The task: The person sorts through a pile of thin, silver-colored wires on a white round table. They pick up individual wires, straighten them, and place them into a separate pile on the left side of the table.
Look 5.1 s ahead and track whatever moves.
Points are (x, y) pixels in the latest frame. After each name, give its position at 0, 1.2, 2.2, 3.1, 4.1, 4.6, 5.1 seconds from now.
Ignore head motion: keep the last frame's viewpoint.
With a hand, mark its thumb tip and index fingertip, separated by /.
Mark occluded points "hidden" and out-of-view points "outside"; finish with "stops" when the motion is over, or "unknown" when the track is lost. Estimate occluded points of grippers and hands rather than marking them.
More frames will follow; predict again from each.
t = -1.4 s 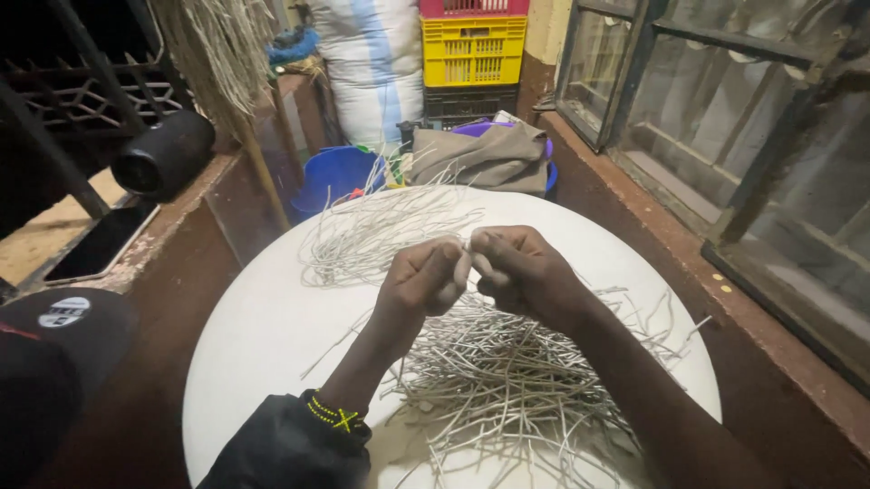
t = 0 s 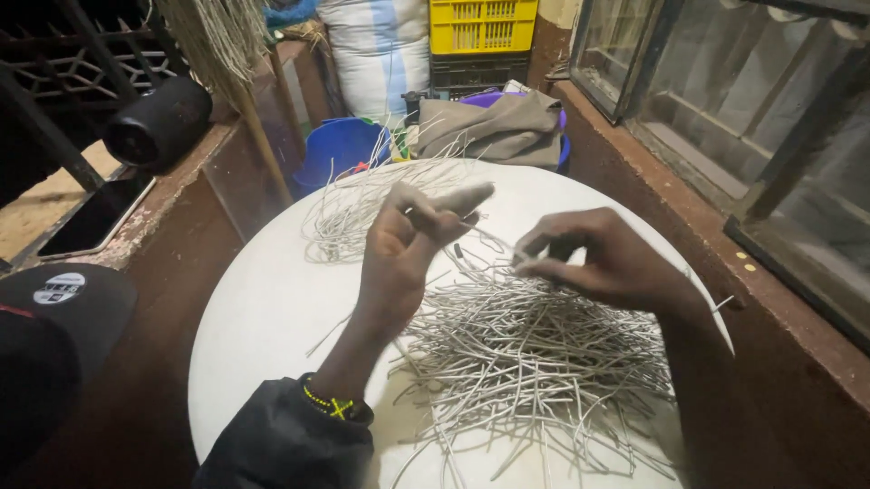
thin silver wire: (485, 235) (493, 248) (494, 256) (502, 281) (490, 264) (488, 233) (420, 229)
left hand: (458, 214)/(437, 217) (458, 259)/(442, 264) (466, 269)/(477, 269) (471, 298)/(495, 293) (441, 283)/(468, 279) (465, 257)/(499, 270) (522, 284)/(544, 250)
right hand: (517, 275)/(510, 264) (520, 247)/(522, 240) (542, 246)/(522, 254) (528, 284)/(514, 292) (545, 256)/(511, 256) (517, 259)/(496, 243) (588, 178)/(575, 165)

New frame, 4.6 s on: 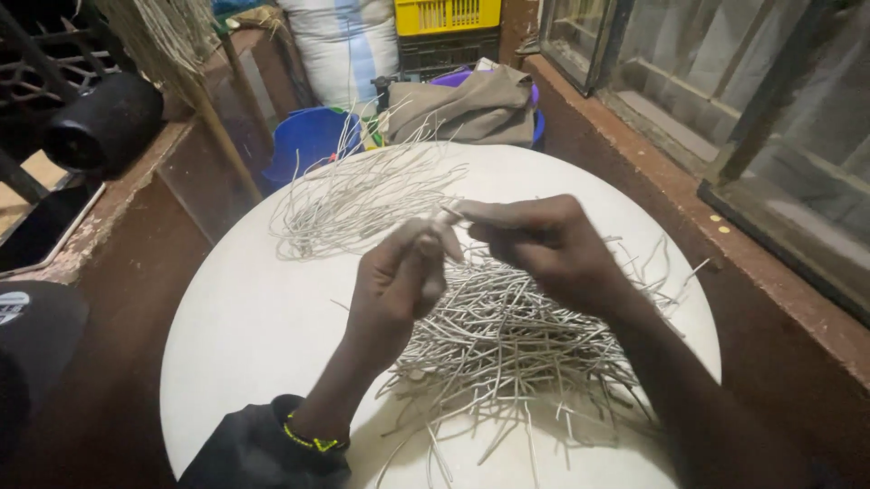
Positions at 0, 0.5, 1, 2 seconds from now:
thin silver wire: (447, 215) (382, 217) (340, 218) (287, 226)
left hand: (424, 241)/(462, 252) (489, 265)/(509, 228) (332, 226)/(336, 211) (281, 231)/(261, 232)
right hand: (479, 240)/(456, 225) (546, 149)/(531, 137) (484, 255)/(468, 238) (492, 215)/(482, 211)

